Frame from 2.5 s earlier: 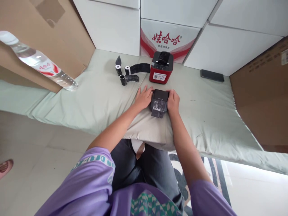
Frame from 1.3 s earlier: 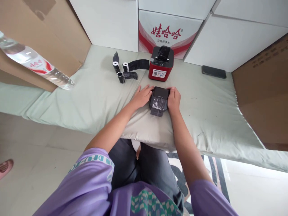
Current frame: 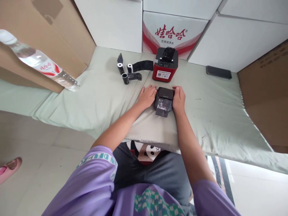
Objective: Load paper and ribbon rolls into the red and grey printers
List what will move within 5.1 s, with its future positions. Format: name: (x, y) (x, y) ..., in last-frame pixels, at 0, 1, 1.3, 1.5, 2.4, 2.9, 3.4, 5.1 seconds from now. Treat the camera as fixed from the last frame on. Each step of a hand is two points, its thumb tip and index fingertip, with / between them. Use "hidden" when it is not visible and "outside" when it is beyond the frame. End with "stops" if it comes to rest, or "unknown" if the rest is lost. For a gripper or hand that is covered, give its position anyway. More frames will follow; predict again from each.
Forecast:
black roll with white-printed tail: (163, 106) (163, 106) (163, 106) (163, 106) (163, 106) (163, 106) (163, 98) (153, 78)
left hand: (155, 90)/(158, 89) (152, 92)/(157, 94) (152, 91)/(157, 94) (151, 91)/(158, 93) (156, 91)/(161, 87) (156, 91)/(161, 90) (156, 91)/(162, 90) (162, 93)/(163, 89)
right hand: (178, 86)/(171, 89) (177, 85)/(171, 89) (178, 85)/(171, 89) (179, 85)/(171, 89) (175, 88)/(172, 87) (170, 91)/(169, 91) (167, 98)/(165, 93) (153, 76)/(153, 65)

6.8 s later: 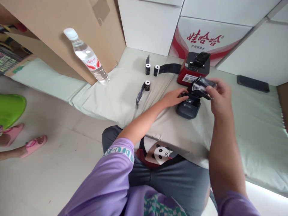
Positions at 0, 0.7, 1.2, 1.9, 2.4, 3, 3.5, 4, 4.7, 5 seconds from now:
small grey printer: (189, 106) (190, 107) (191, 107) (191, 107) (190, 107) (191, 105) (221, 92) (214, 89) stops
left hand: (188, 97)/(188, 94) (189, 100)/(187, 102) (186, 105)/(190, 105) (189, 95)/(189, 92) (186, 98)/(189, 93) (181, 89)/(184, 90) (180, 91)/(184, 91) (181, 93)/(184, 93) (179, 94)/(182, 92) (170, 87)/(172, 85)

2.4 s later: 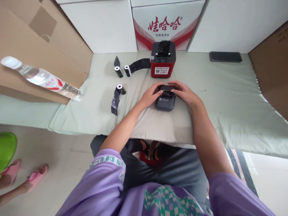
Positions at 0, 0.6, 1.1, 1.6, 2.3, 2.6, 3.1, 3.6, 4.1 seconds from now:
small grey printer: (166, 99) (165, 96) (191, 74) (188, 73) stops
left hand: (163, 90)/(165, 84) (156, 82)/(159, 81) (156, 84)/(160, 83) (157, 86)/(160, 84) (156, 87)/(159, 85) (145, 82)/(147, 80) (145, 85)/(147, 83) (148, 86)/(150, 84) (144, 82)/(146, 80)
right hand: (169, 90)/(166, 83) (155, 102)/(181, 90) (180, 85)/(204, 71) (179, 82)/(199, 70) (178, 83)/(201, 68) (177, 84)/(200, 69) (177, 84)/(198, 72) stops

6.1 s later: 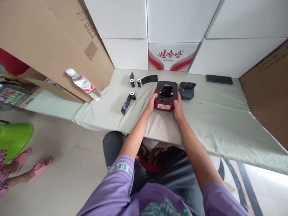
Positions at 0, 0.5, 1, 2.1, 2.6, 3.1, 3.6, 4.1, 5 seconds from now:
black roll with long wide tail: (140, 83) (140, 83) (140, 83) (140, 83) (140, 83) (140, 83) (140, 83) (140, 83) (138, 73)
black roll with smooth flat tail: hidden hidden hidden (166, 90) (166, 90) (165, 91) (168, 87) (124, 82) (126, 89)
left hand: (157, 92)/(159, 85) (156, 94)/(158, 86) (156, 94)/(158, 87) (156, 94)/(157, 86) (152, 90)/(157, 86) (166, 93)/(169, 93) (167, 89)/(171, 82) (129, 83)/(124, 79) (144, 73)/(139, 74)
right hand: (175, 99)/(176, 90) (164, 104)/(175, 88) stops

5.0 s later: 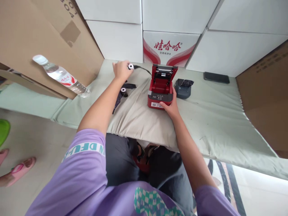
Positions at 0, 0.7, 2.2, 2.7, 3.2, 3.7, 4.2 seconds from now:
black roll with long wide tail: (130, 67) (162, 85) stops
left hand: (137, 67)/(132, 68) (164, 89)/(168, 84) (168, 84)/(162, 91) (154, 79)/(154, 73) (154, 80)/(158, 85) (154, 89)/(158, 90) (152, 91)/(156, 89)

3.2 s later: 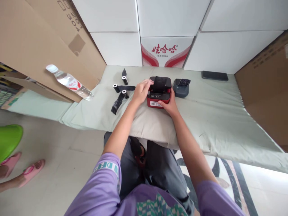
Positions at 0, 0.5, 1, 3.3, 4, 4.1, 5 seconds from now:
small grey printer: (181, 89) (181, 89) (181, 89) (181, 89) (181, 87) (181, 84) (153, 102)
red and black printer: (159, 92) (159, 93) (159, 93) (160, 76) stops
left hand: (151, 80)/(156, 85) (152, 89)/(156, 90) (150, 91)/(155, 89) unknown
right hand: (157, 103)/(169, 86) (157, 103)/(171, 84) (157, 103)/(167, 88) (165, 85)/(171, 78) (173, 92)/(191, 81) (172, 92)/(191, 79) (147, 110)/(163, 93)

